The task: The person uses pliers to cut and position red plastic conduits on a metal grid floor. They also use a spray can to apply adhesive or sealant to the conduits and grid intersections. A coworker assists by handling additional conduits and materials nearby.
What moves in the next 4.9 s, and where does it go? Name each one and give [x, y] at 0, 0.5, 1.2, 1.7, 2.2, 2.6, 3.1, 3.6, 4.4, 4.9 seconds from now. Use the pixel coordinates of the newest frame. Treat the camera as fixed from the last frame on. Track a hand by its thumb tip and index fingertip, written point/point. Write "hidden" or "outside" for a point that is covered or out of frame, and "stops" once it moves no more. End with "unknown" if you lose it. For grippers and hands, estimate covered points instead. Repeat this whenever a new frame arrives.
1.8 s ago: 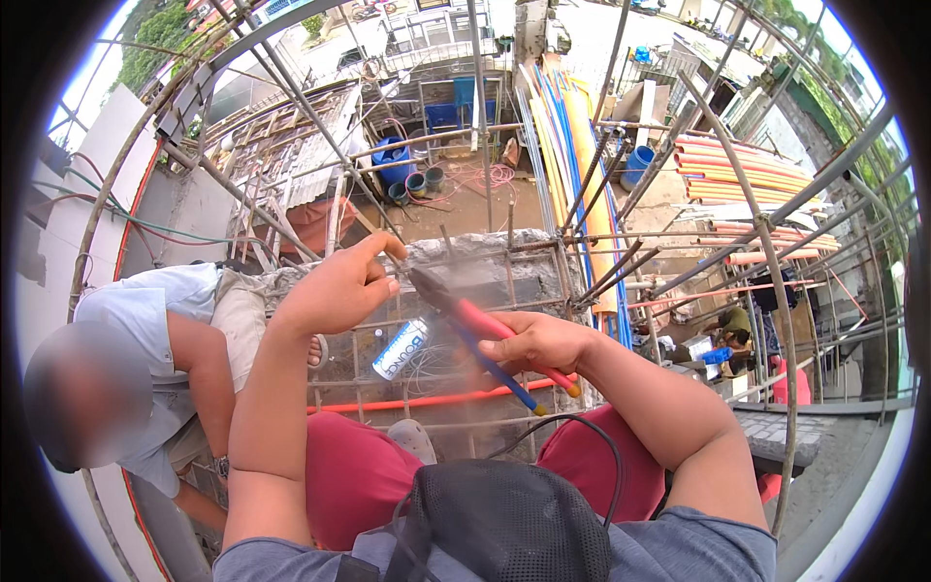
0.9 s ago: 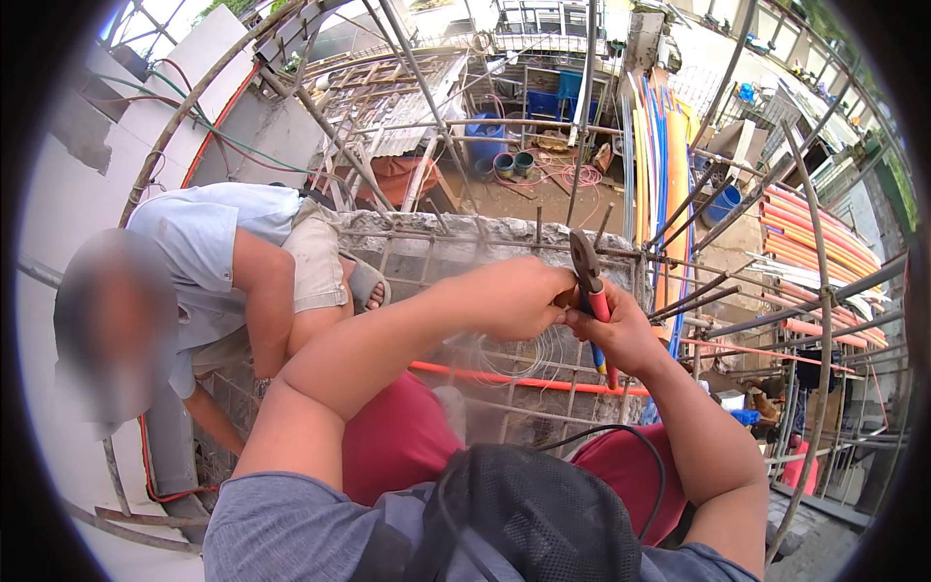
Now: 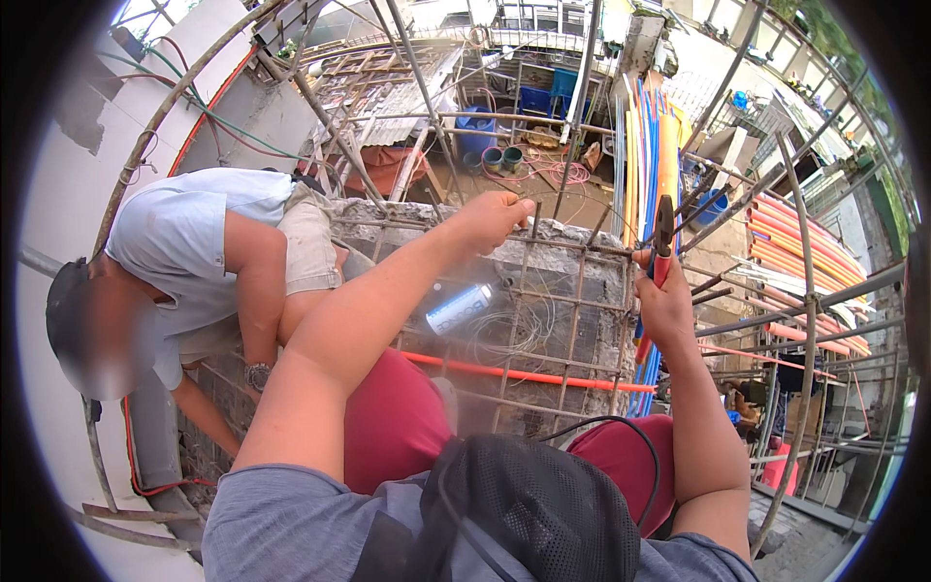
pliers with red and blue handles: [662, 259] [619, 272] [651, 269] [639, 263] [656, 276] [659, 278] [621, 277] [599, 273] [594, 263] [579, 277]
short piece of thin tie wire: [585, 237] [584, 270] [590, 224] [595, 238] [611, 252] [609, 267] [603, 241] [583, 235] [559, 218] [556, 229]
left hand: [528, 209]/[524, 225] [564, 269]/[555, 261] [545, 199]/[557, 206] [579, 220]/[586, 223] [565, 212]/[598, 243] [580, 262]/[554, 286] [595, 219]/[608, 234] [581, 209]/[584, 204] [553, 206]/[555, 227] [561, 212]/[563, 230]
right hand: [640, 275]/[640, 262] [595, 277]/[600, 271] [636, 251]/[633, 251] [626, 242]/[617, 241] [659, 241]/[650, 247] [659, 245]/[652, 253] [603, 260]/[600, 266] [575, 265]/[569, 269] [581, 269]/[593, 249] [562, 283]/[584, 255]

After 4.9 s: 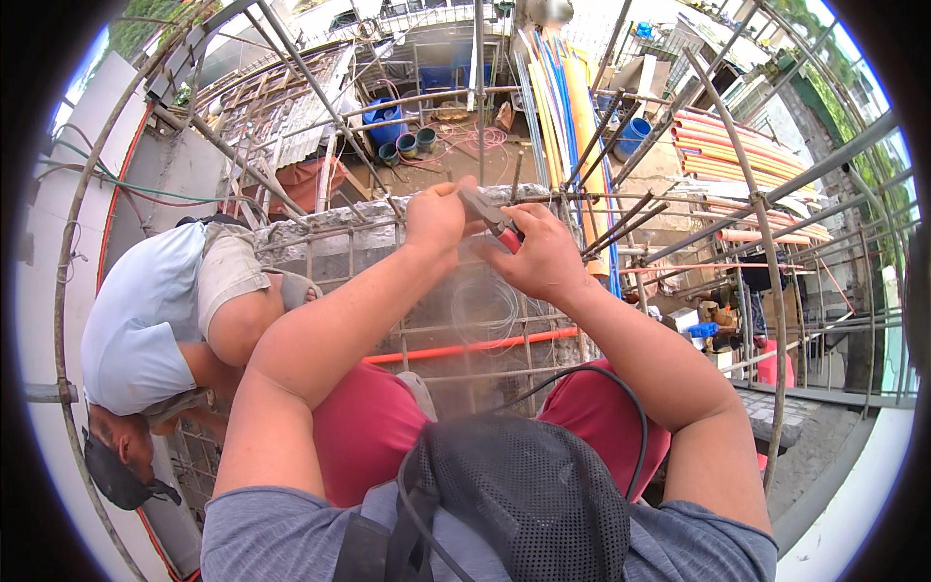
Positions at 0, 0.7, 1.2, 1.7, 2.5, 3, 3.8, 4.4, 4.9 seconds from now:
pliers with red and blue handles: [502, 233] [521, 250] [520, 251] [513, 240] [636, 300] [630, 381] [594, 391] [568, 380] [575, 377]
short piece of thin tie wire: [465, 192] [465, 176] [459, 179] [441, 175] [535, 226] hidden hidden hidden hidden
long orange-red plastic conduit: [444, 351] [444, 351] [444, 351] [444, 351] [444, 351] [444, 351] [494, 350] [571, 349] [577, 350]
left hand: [467, 174]/[475, 191] [455, 153]/[467, 171] [443, 164]/[455, 178] [424, 160]/[435, 173] [534, 223]/[537, 227] [511, 331]/[517, 330] [555, 350]/[552, 334] [557, 353]/[559, 346] [570, 350]/[568, 347]
right hand: [486, 244]/[501, 210] [506, 270]/[498, 266] [503, 270]/[502, 262] [496, 251]/[509, 234] [608, 305]/[614, 309] [621, 388]/[627, 390] [586, 396]/[591, 398] [562, 386]/[566, 387] [567, 370]/[568, 369]

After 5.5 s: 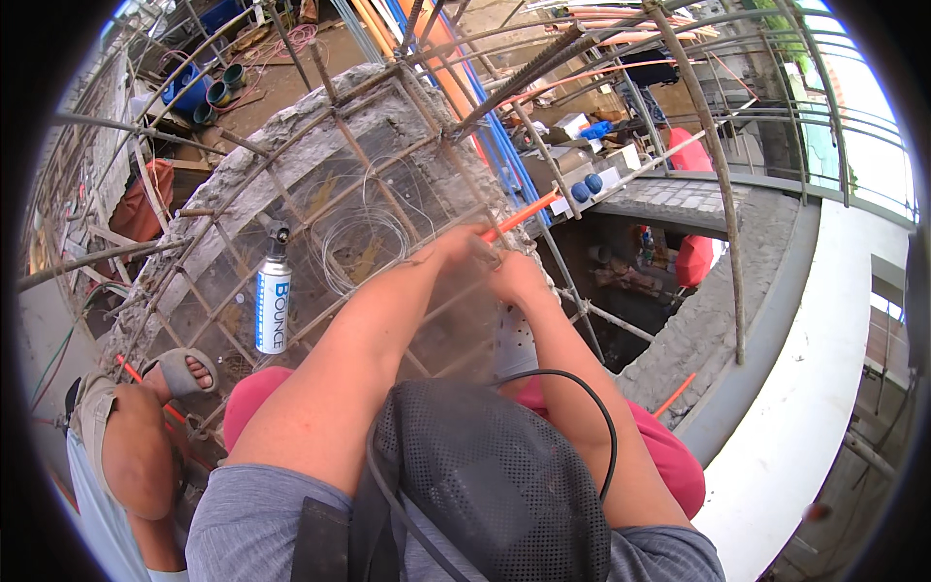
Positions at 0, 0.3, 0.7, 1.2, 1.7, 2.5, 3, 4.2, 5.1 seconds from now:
pliers with red and blue handles: [498, 259] [542, 222] [518, 211] [530, 204] [521, 205] [522, 243] [521, 250] [558, 267] [525, 291]
long orange-red plastic conduit: [495, 231] [496, 231] [490, 235] [428, 279] [422, 285] [335, 345] stops
left hand: [489, 248]/[496, 232] [489, 250]/[497, 228] [480, 255]/[497, 229] [494, 264]/[492, 238] [490, 263]/[473, 248] [502, 242]/[505, 234] [502, 242]/[512, 240] [505, 244]/[513, 250] [513, 209]/[521, 208]
right hand: [486, 267]/[492, 264] [533, 230]/[537, 222] [502, 212]/[508, 207] [513, 208]/[515, 204] [510, 210]/[517, 206] [515, 247]/[513, 236] [514, 257]/[512, 249] [576, 289]/[567, 276] [532, 322]/[534, 291]

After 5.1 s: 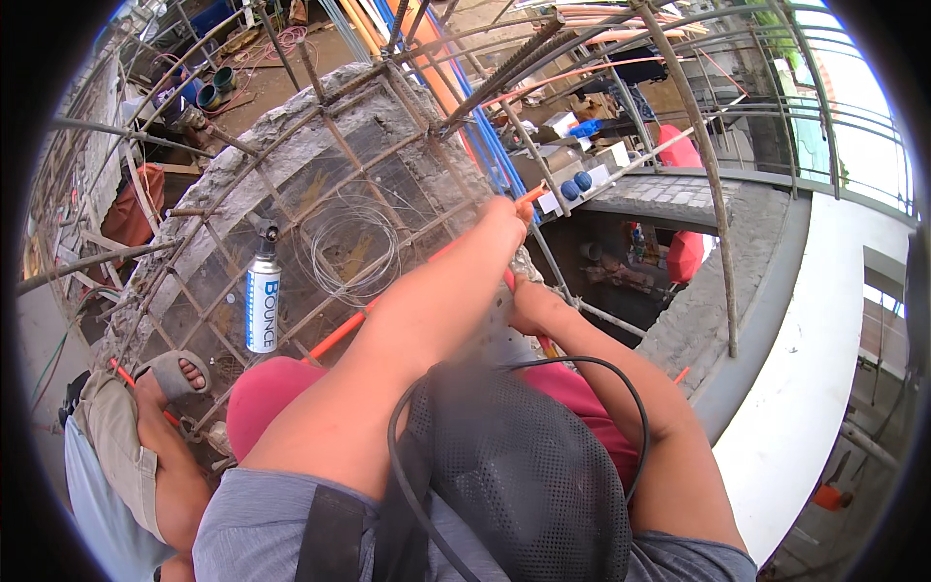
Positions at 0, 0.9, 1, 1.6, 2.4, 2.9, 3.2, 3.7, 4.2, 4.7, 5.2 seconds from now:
pliers with red and blue handles: [514, 285] [525, 281] [526, 283] [532, 248] [543, 251] [534, 239] [533, 237] [534, 236] [530, 238] stops
white and blue spray can with torch nozzle: [262, 301] [262, 301] [262, 301] [262, 301] [262, 301] [262, 301] [262, 301] [262, 301] [256, 307] [99, 464] [141, 493]
left hand: [500, 205]/[509, 203] [489, 219]/[486, 235] [489, 219]/[486, 235] [489, 215]/[485, 227] [496, 238]/[491, 253] [492, 236]/[496, 254] [493, 236]/[499, 251] [453, 237]/[430, 245] [268, 286]/[243, 243] unknown
right hand: [521, 316]/[523, 286] [542, 310]/[537, 292] [543, 308]/[538, 291] [552, 271]/[553, 270] [552, 270]/[554, 268] [558, 255]/[558, 253] [560, 252]/[563, 256] [560, 255]/[562, 260] [559, 260]/[563, 264] [549, 254]/[551, 264] [549, 255]/[552, 263]

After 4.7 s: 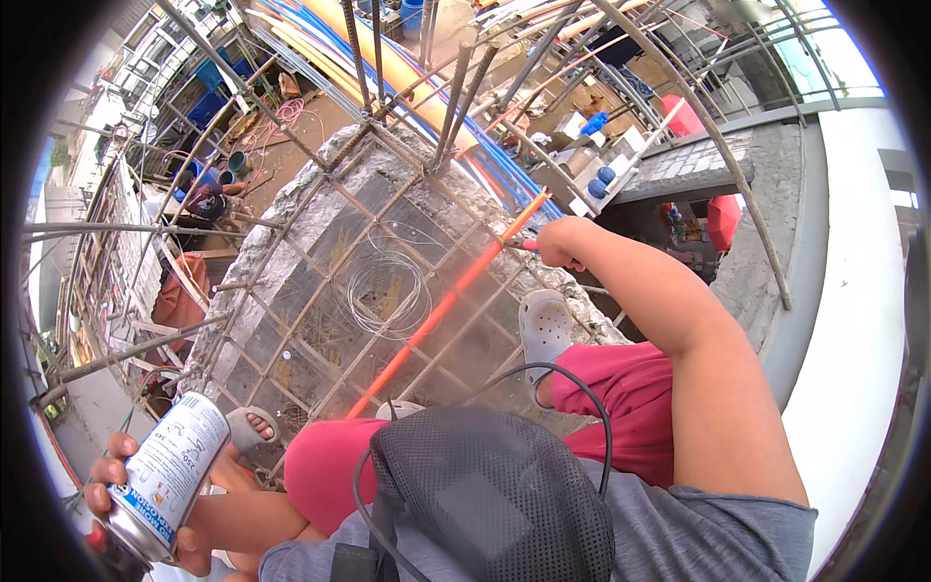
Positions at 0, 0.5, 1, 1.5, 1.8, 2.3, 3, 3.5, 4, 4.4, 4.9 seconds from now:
pliers with red and blue handles: [534, 246] [534, 244] [536, 245] [552, 242] stops
white and blue spray can with torch nozzle: [167, 473] [205, 503] [212, 461] [315, 377] [328, 380] stops
right hand: [562, 253]/[568, 261] [562, 254]/[568, 261] [567, 256]/[574, 263] [580, 252]/[580, 253] [579, 254]/[579, 252] [581, 253]/[584, 253] [591, 262]/[585, 253] [592, 262]/[584, 251] [585, 258]/[584, 254] stops

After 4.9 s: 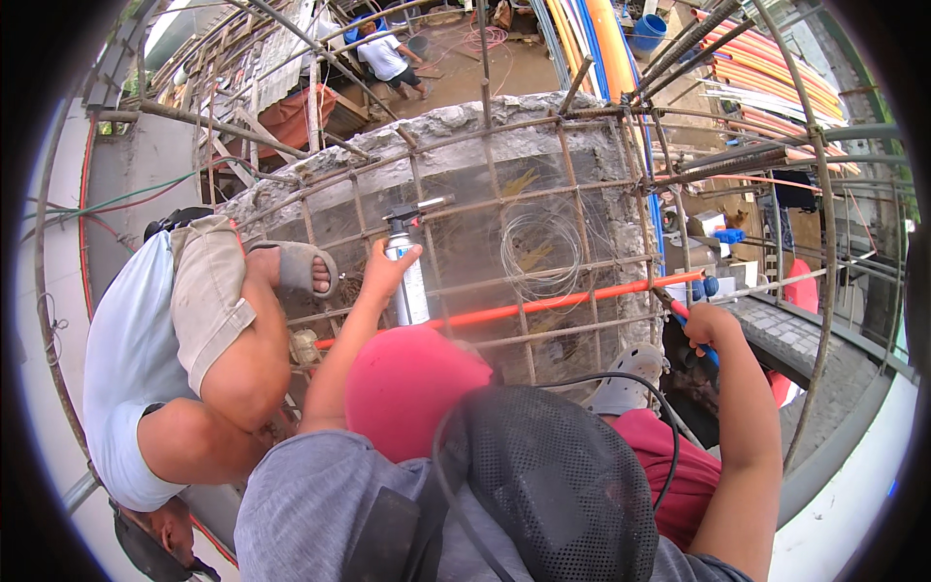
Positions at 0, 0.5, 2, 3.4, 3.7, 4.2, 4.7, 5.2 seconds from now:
pliers with red and blue handles: [682, 313] [677, 312] [692, 311] [698, 314] [695, 305] [695, 303] [703, 286] [698, 294]
left hand: [418, 248]/[395, 242] [549, 234]/[551, 216] [677, 284]/[685, 292] [684, 288]/[687, 298] [684, 283]/[685, 282] [678, 280]/[684, 284] [671, 276]/[688, 280] [681, 286]/[693, 295]
right hand: [695, 341]/[694, 340] [687, 338]/[685, 345] [705, 327]/[713, 312] [700, 329]/[704, 342] [713, 326]/[709, 286] [722, 327]/[719, 299] [676, 301]/[680, 299] [665, 294]/[671, 294]

